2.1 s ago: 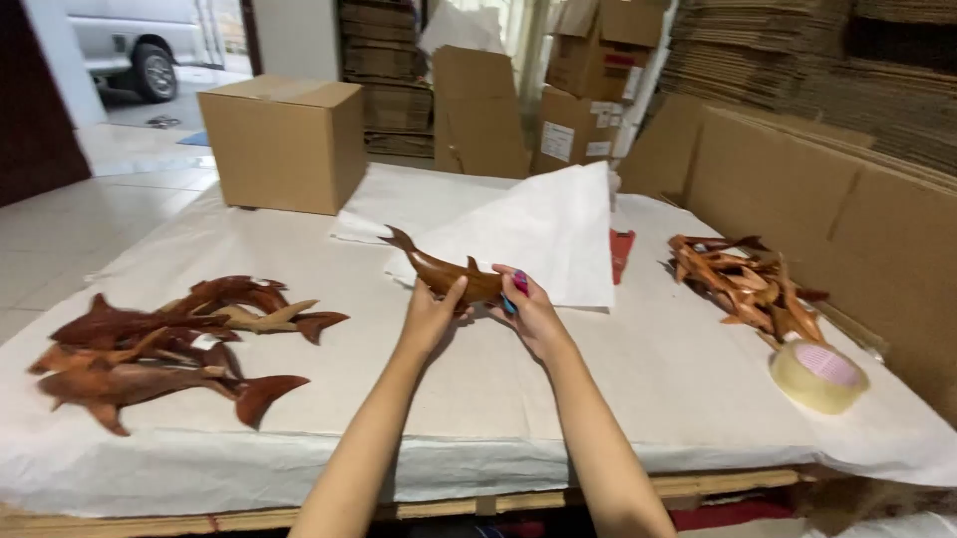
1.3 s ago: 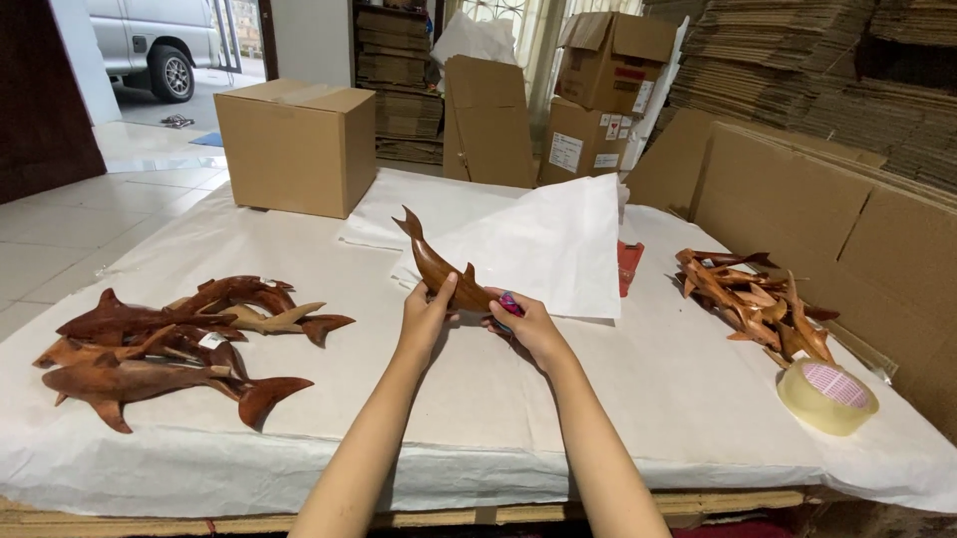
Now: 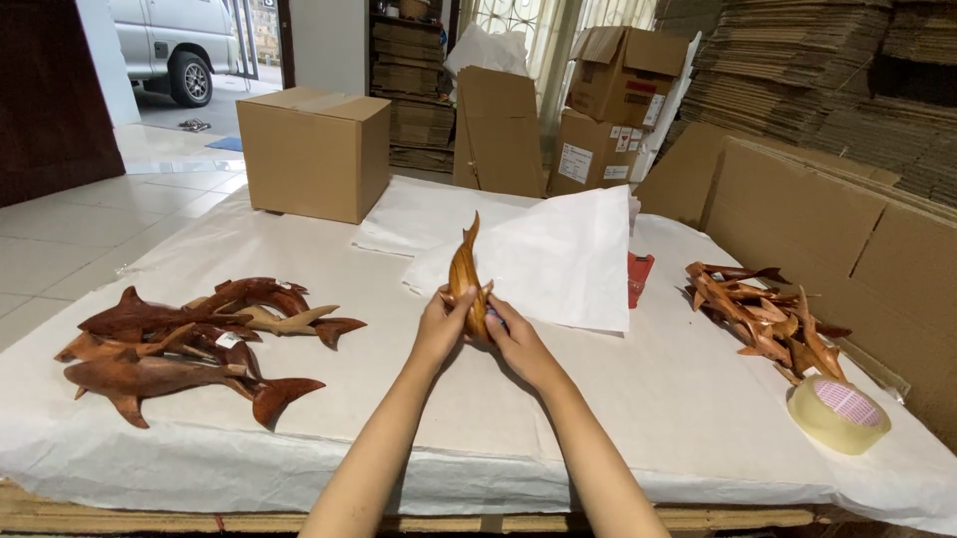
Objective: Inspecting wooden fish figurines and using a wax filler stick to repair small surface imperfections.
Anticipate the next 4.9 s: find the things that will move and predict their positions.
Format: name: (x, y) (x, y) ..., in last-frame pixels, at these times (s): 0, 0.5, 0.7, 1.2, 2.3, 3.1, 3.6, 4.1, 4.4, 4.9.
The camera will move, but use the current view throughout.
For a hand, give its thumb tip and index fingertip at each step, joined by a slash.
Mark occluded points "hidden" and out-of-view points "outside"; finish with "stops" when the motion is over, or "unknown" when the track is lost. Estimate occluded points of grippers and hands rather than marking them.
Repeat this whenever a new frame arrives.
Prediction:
golden-brown wooden dolphin figurine: (465, 282) (458, 286) (483, 292) (483, 310) stops
bunch of colored wax filler sticks: (495, 315) (516, 295) (527, 289) (502, 296) (513, 295) (490, 313) (522, 297) (506, 307) (526, 291) (516, 291)
left hand: (478, 286)/(465, 287) (461, 280)/(460, 281) (472, 284)/(479, 285) (492, 290)/(484, 287) (502, 292)/(496, 289) (474, 287)/(480, 294) (491, 297)/(494, 301) (498, 295)/(490, 293) (514, 301)/(499, 295) (506, 308)/(475, 285)
right hand: (482, 311)/(480, 291) (514, 302)/(522, 278) (521, 295)/(534, 280) (499, 302)/(495, 279) (510, 295)/(517, 280) (488, 323)/(493, 307) (522, 297)/(529, 291) (500, 310)/(512, 296) (528, 290)/(536, 284) (518, 294)/(526, 288)

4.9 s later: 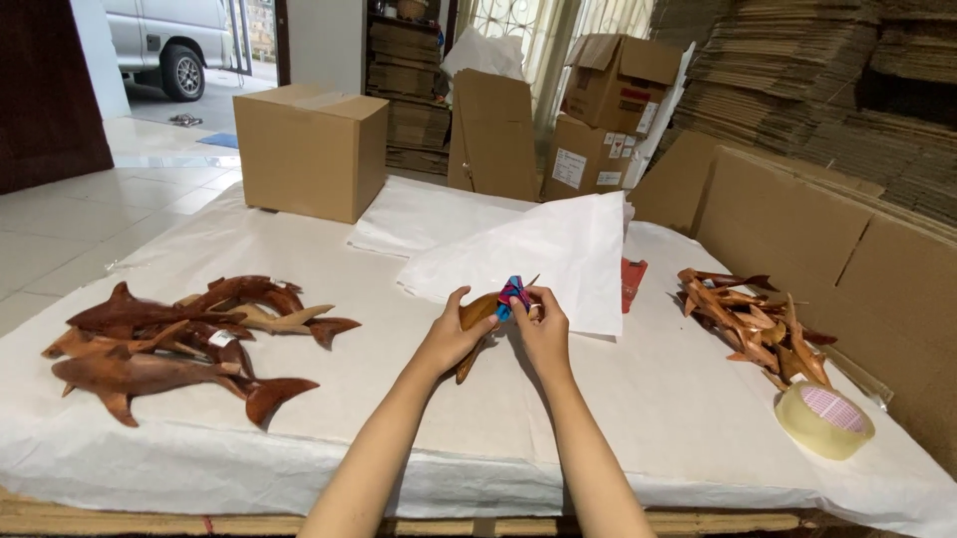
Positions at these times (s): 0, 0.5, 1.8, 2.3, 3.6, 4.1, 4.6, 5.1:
bunch of colored wax filler sticks: (511, 297) (502, 302) (506, 312) (516, 298) (538, 302) (549, 294) (541, 294) (564, 291)
left hand: (501, 315)/(470, 291) (497, 317)/(468, 290) (471, 289)/(468, 293) (462, 286)/(464, 292) (486, 296)/(484, 300) (483, 293)/(491, 304) (483, 293)/(493, 304) (490, 297)/(493, 306)
right hand: (513, 300)/(521, 294) (502, 306)/(508, 297) (485, 318)/(492, 302) (519, 291)/(514, 282) (528, 294)/(542, 292) (546, 283)/(559, 282) (525, 286)/(538, 281) (550, 279)/(565, 281)

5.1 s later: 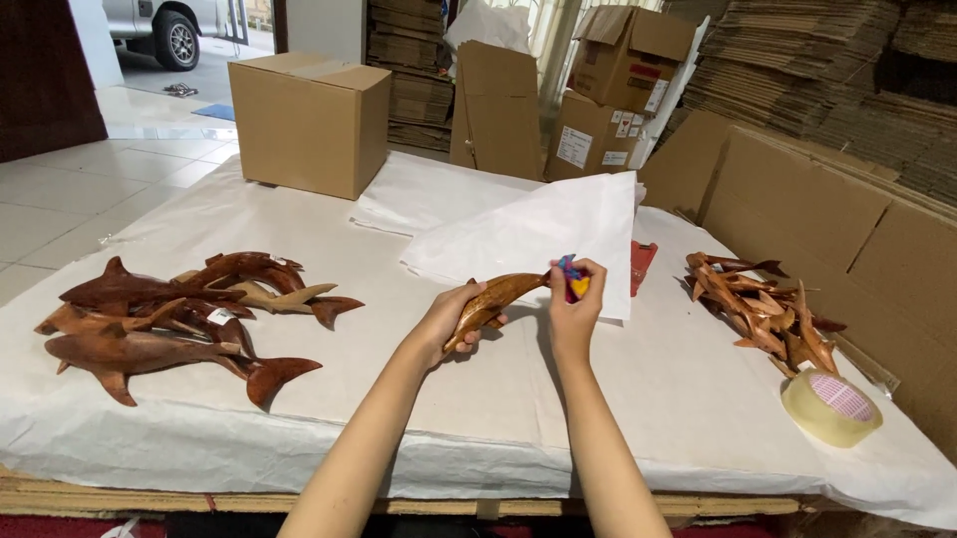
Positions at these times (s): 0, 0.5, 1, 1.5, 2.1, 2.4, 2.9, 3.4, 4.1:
golden-brown wooden dolphin figurine: (490, 299) (507, 296) (509, 303) (516, 300) (511, 296) (506, 300) (514, 311) (493, 303) (263, 283)
bunch of colored wax filler sticks: (571, 276) (585, 289) (569, 285) (589, 299) (551, 300) (548, 318) (544, 307) (583, 297) (568, 278)
left hand: (495, 281)/(497, 290) (517, 315)/(513, 280) (513, 329)/(517, 285) (514, 329)/(517, 282) (519, 318)/(510, 281) (513, 320)/(502, 289) (517, 333)/(518, 297) (461, 343)/(479, 294) (219, 306)/(243, 268)
right hand: (557, 264)/(572, 266) (575, 274)/(591, 280) (552, 270)/(562, 273) (587, 283)/(596, 288) (572, 262)/(544, 263) (552, 278)/(530, 311) (550, 282)/(536, 276) (584, 281)/(573, 287) (567, 281)/(573, 243)

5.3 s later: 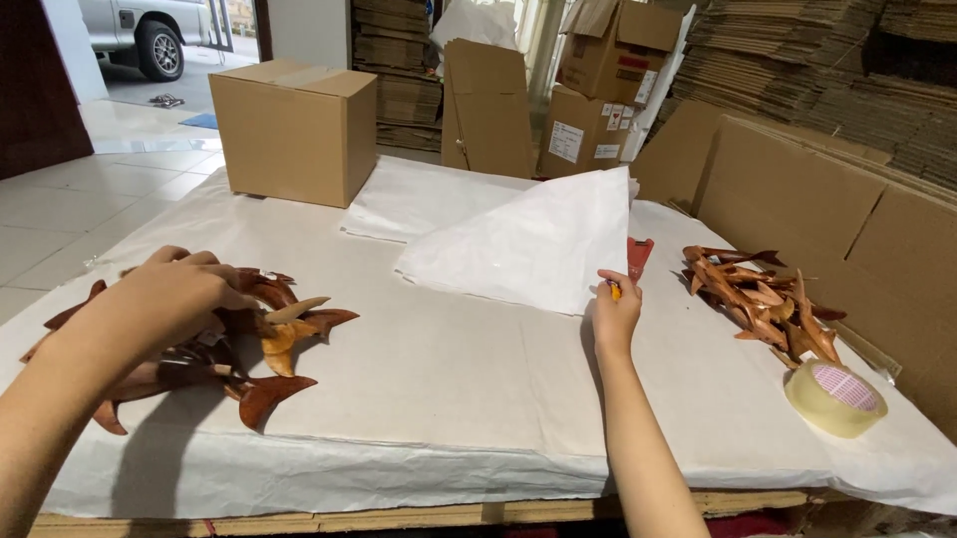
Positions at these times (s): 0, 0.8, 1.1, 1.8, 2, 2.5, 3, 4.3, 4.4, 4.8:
golden-brown wooden dolphin figurine: (217, 314) (226, 315) (235, 319) (189, 311) (189, 311) (189, 311) (197, 304) (197, 293) stops
bunch of colored wax filler sticks: (615, 290) (603, 290) (602, 291) (596, 293) (594, 293) (593, 292) (592, 294) (590, 293) (591, 294) (654, 288)
left hand: (185, 310)/(254, 312) (202, 318)/(225, 316) (225, 332)/(262, 311) (330, 291)/(306, 304) (333, 292)/(315, 297) (253, 235)/(251, 219) (210, 314)/(195, 256) (184, 330)/(185, 304) (188, 323)/(180, 293) (374, 376)/(379, 350)
right hand: (607, 288)/(599, 271) (597, 289)/(585, 275) (593, 289)/(583, 276) (582, 292)/(576, 282) (582, 292)/(575, 283) (587, 290)/(575, 281) (585, 290)/(573, 281) (583, 290)/(570, 281) (583, 289)/(569, 278) (644, 279)/(649, 269)

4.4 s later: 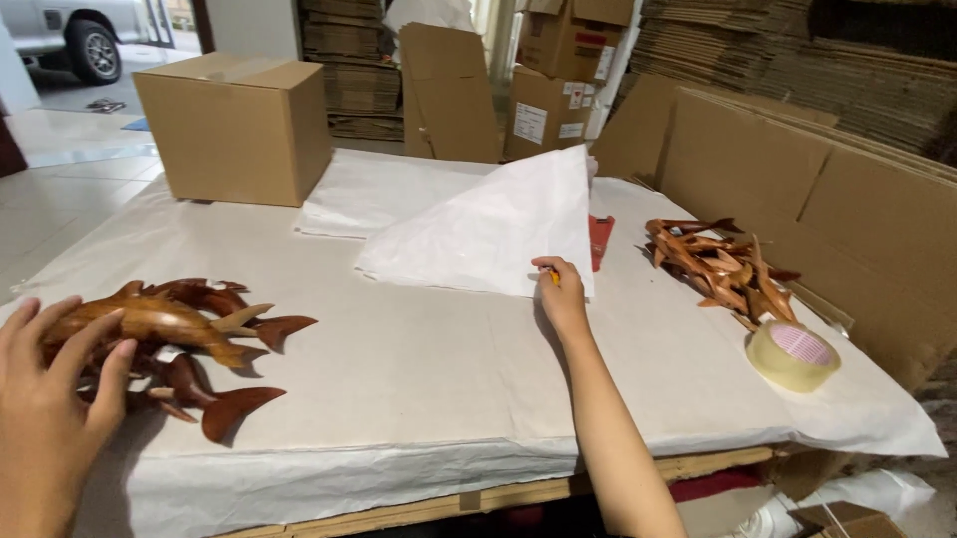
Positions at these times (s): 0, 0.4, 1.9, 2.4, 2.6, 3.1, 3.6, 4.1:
bunch of colored wax filler sticks: (555, 276) (617, 266) hidden (485, 269) (451, 249) (480, 243) (469, 257) (463, 274)
small reddish wooden shark figurine: hidden hidden (444, 280) (438, 264) (426, 254) (440, 262) (442, 267) (436, 274)
left hand: (121, 344)/(109, 313) (330, 382)/(332, 355) (434, 255)/(452, 281) (439, 256)/(443, 276) (416, 247)/(421, 260) (439, 260)/(435, 266) (443, 267)/(434, 272) (444, 274)/(435, 276)
right hand: (547, 272)/(532, 262) (607, 258)/(611, 247) (460, 275)/(447, 247) (470, 266)/(483, 236) (456, 271)/(451, 236) (485, 252)/(485, 235) (477, 262)/(463, 242) (460, 271)/(459, 255)

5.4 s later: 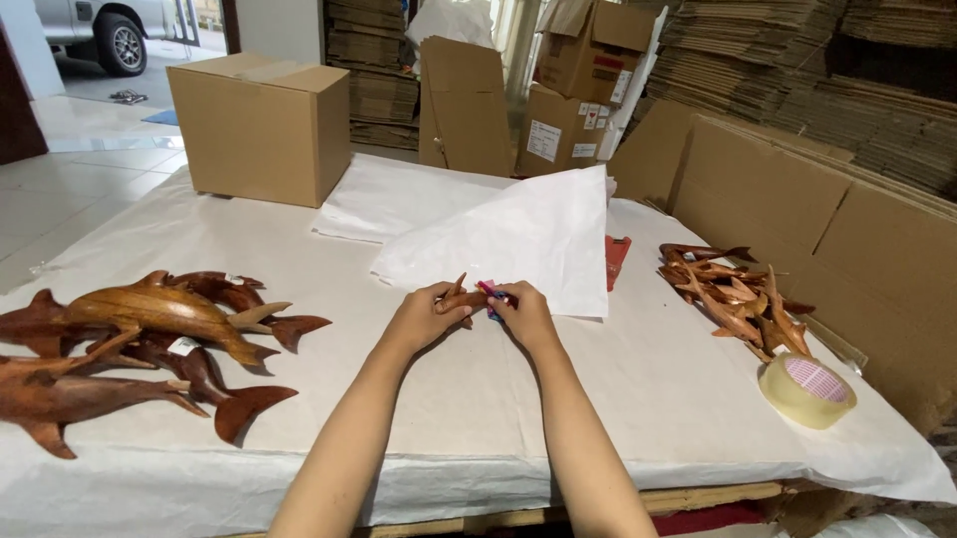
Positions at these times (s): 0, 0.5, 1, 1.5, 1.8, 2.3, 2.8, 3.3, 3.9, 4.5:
bunch of colored wax filler sticks: (492, 297) (498, 297) (484, 290) (519, 278) (500, 301) (478, 298) (489, 300) (484, 292) (476, 289) (469, 290)
left hand: (473, 316)/(470, 296) (473, 318)/(471, 302) (475, 318)/(473, 299) (470, 321)/(470, 303) (467, 323)/(463, 293) (461, 323)/(462, 291) (469, 320)/(465, 278) (471, 319)/(466, 270) (459, 283)/(463, 272) (469, 304)/(450, 263)
right hand: (490, 300)/(490, 288) (498, 291)/(495, 284) (496, 291)/(491, 285) (529, 275)/(531, 277) (494, 299)/(493, 288) (471, 304)/(467, 288) (474, 300)/(473, 287) (480, 288)/(476, 279) (472, 295)/(465, 278) (474, 296)/(463, 286)

